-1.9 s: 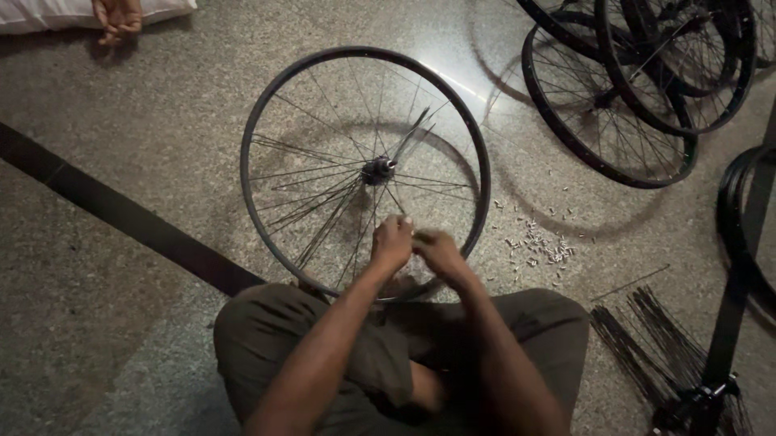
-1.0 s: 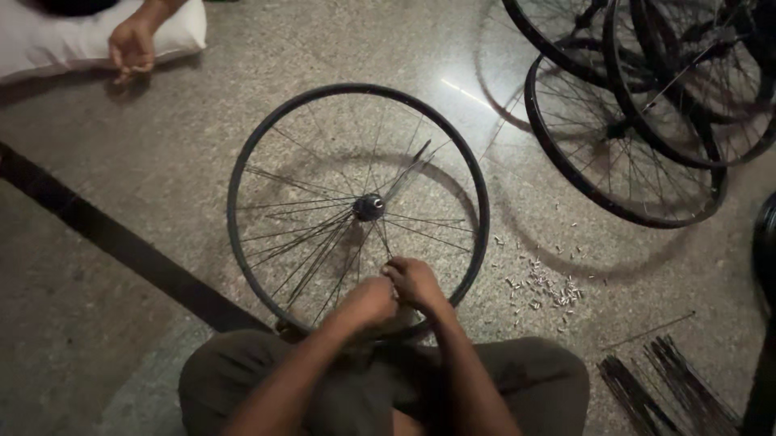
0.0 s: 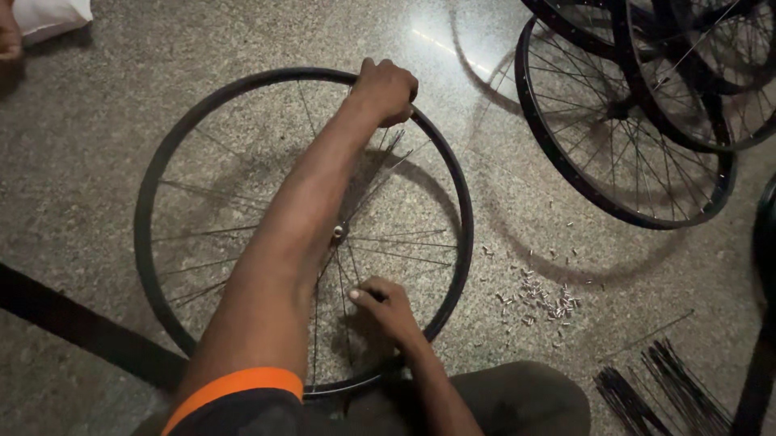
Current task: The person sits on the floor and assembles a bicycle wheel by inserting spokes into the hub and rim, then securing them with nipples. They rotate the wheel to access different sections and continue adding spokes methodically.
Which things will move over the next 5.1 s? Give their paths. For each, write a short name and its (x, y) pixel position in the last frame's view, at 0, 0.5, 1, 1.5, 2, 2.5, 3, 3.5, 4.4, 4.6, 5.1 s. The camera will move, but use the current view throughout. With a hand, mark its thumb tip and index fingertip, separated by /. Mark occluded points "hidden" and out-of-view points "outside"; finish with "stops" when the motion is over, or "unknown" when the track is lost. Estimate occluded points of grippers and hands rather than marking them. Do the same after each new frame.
partly laced black bicycle wheel: (321, 230) (320, 238) (320, 240) (311, 244) (311, 242) (306, 246) (309, 243) (310, 244) (312, 242) stops
left hand: (408, 110)/(404, 102) (410, 118)/(407, 108) (442, 104)/(423, 101) (396, 126)/(395, 113) (393, 125)/(390, 106) (403, 99)/(385, 107) (407, 123)/(404, 104) (405, 119)/(396, 105) (280, 71)/(278, 71) (282, 74)/(284, 70) (296, 83)/(297, 70)
right hand: (352, 298)/(357, 299) (340, 303)/(348, 304) stops

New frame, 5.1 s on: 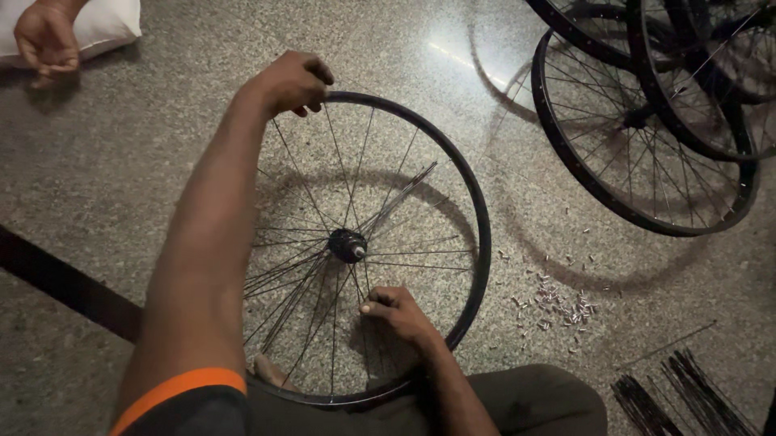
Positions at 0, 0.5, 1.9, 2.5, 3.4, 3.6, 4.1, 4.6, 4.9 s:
left hand: (327, 94)/(328, 82) (323, 104)/(324, 88) (247, 143)/(242, 131) (225, 164)/(225, 134) (227, 161)/(230, 139) (218, 168)/(215, 147) (209, 218)/(195, 183) (210, 272)/(186, 234) (209, 273)/(186, 238)
right hand: (363, 309)/(382, 312) (363, 310)/(385, 312) (367, 301)/(384, 305) (368, 298)/(388, 301) (369, 296)/(390, 299) (372, 291)/(388, 296) stops

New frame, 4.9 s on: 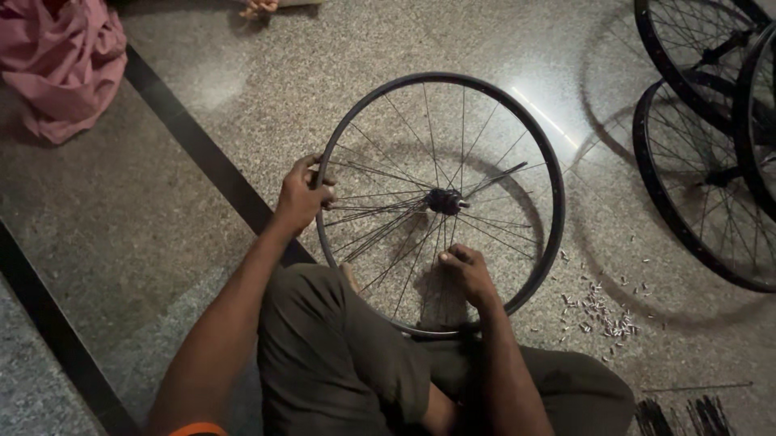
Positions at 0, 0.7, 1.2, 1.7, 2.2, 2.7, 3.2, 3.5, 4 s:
left hand: (330, 188)/(322, 156) (335, 187)/(328, 159) (325, 196)/(312, 191) (331, 239)/(320, 235) (386, 99)/(389, 84) (383, 105)/(385, 92) (383, 105)/(385, 96) (373, 112)/(373, 100) (374, 110)/(374, 101)

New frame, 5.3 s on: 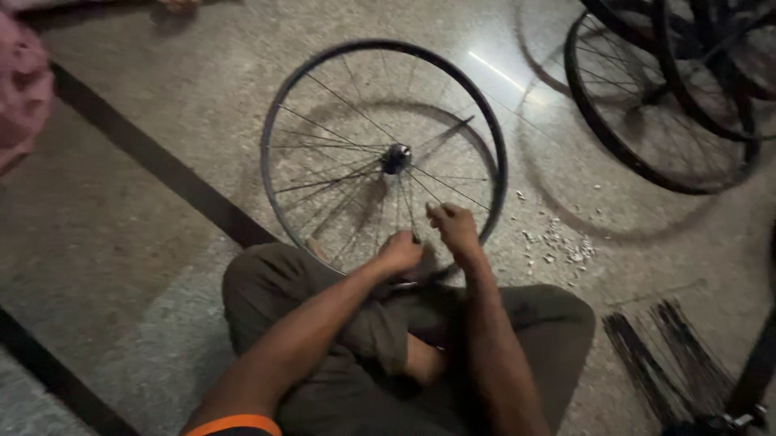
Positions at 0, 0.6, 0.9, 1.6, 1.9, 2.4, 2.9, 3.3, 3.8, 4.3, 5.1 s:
partly laced black bicycle wheel: (389, 161) (394, 151) (385, 151) (369, 149) (367, 150) (365, 149) (367, 150) (369, 145) (370, 141) (374, 144) (377, 141)
left hand: (421, 246)/(416, 245) (423, 254)/(415, 243) (430, 248)/(422, 242) (433, 230)/(423, 227) (433, 230)/(423, 228) (429, 229)/(421, 230) (430, 232)/(421, 234) (427, 232)/(420, 233) (436, 234)/(425, 237) (436, 234)/(428, 235) (432, 236)/(422, 241)
right hand: (432, 208)/(434, 219) (502, 245)/(503, 238) (503, 236)/(505, 234) (443, 255)/(446, 254) (442, 255)/(445, 252) (430, 256)/(432, 253) (432, 253)/(442, 253) (433, 256)/(439, 250) (433, 250)/(437, 243) (435, 251)/(441, 245) (486, 237)/(484, 226)

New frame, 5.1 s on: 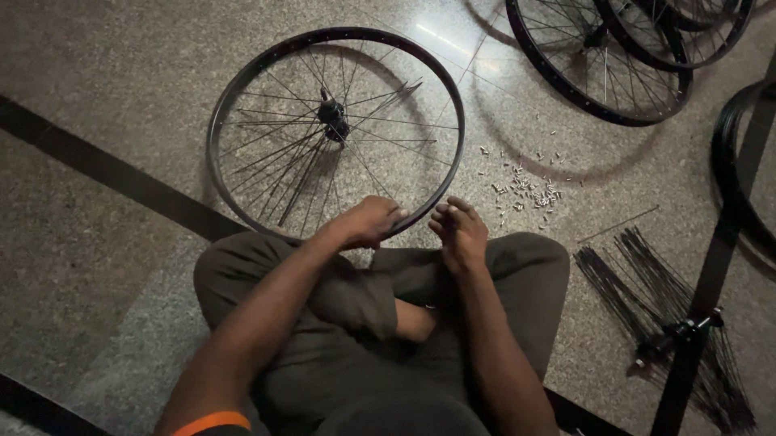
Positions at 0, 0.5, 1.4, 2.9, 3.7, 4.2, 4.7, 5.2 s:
partly laced black bicycle wheel: (333, 128) (336, 134) (333, 128) (335, 129) (340, 139) (349, 130) stops
left hand: (402, 215)/(393, 221) (398, 223)/(393, 228) (395, 207)/(396, 215) (400, 201)/(394, 207) (401, 217)/(396, 218) (415, 210)/(402, 218) (421, 215)/(417, 218) (420, 211)/(408, 215)
right hand: (453, 207)/(450, 198) (441, 204)/(440, 202) (412, 214)/(415, 218) (407, 227)/(409, 223) (410, 235)/(416, 231) (419, 230)/(423, 226) (430, 222)/(431, 218) (429, 229)/(430, 227)

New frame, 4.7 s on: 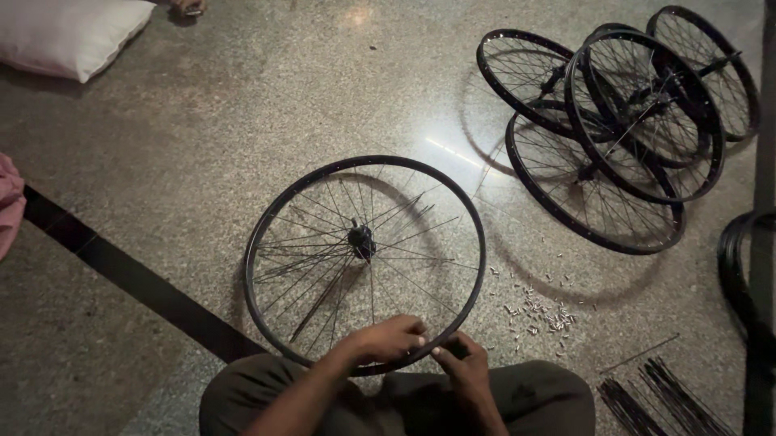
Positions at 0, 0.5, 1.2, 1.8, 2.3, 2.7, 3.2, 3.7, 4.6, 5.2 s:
partly laced black bicycle wheel: (364, 253) (362, 255) (362, 251) (358, 249) (359, 233) (363, 230) (343, 243) stops
left hand: (427, 345)/(423, 346) (425, 339)/(413, 342) (417, 340)/(404, 342) (385, 259)/(385, 258) (393, 240)/(380, 218) (400, 253)/(403, 260) (390, 292)/(392, 294) (369, 282)/(376, 281) (410, 315)/(405, 317) (420, 306)/(412, 306)
right hand: (436, 351)/(437, 346) (436, 358)/(436, 354) (491, 310)/(484, 308) (466, 305)/(465, 304) (457, 308)/(455, 309) (456, 307)/(453, 309) (437, 319)/(440, 326) (444, 313)/(442, 313) (436, 327)/(434, 321) (428, 332)/(429, 328)

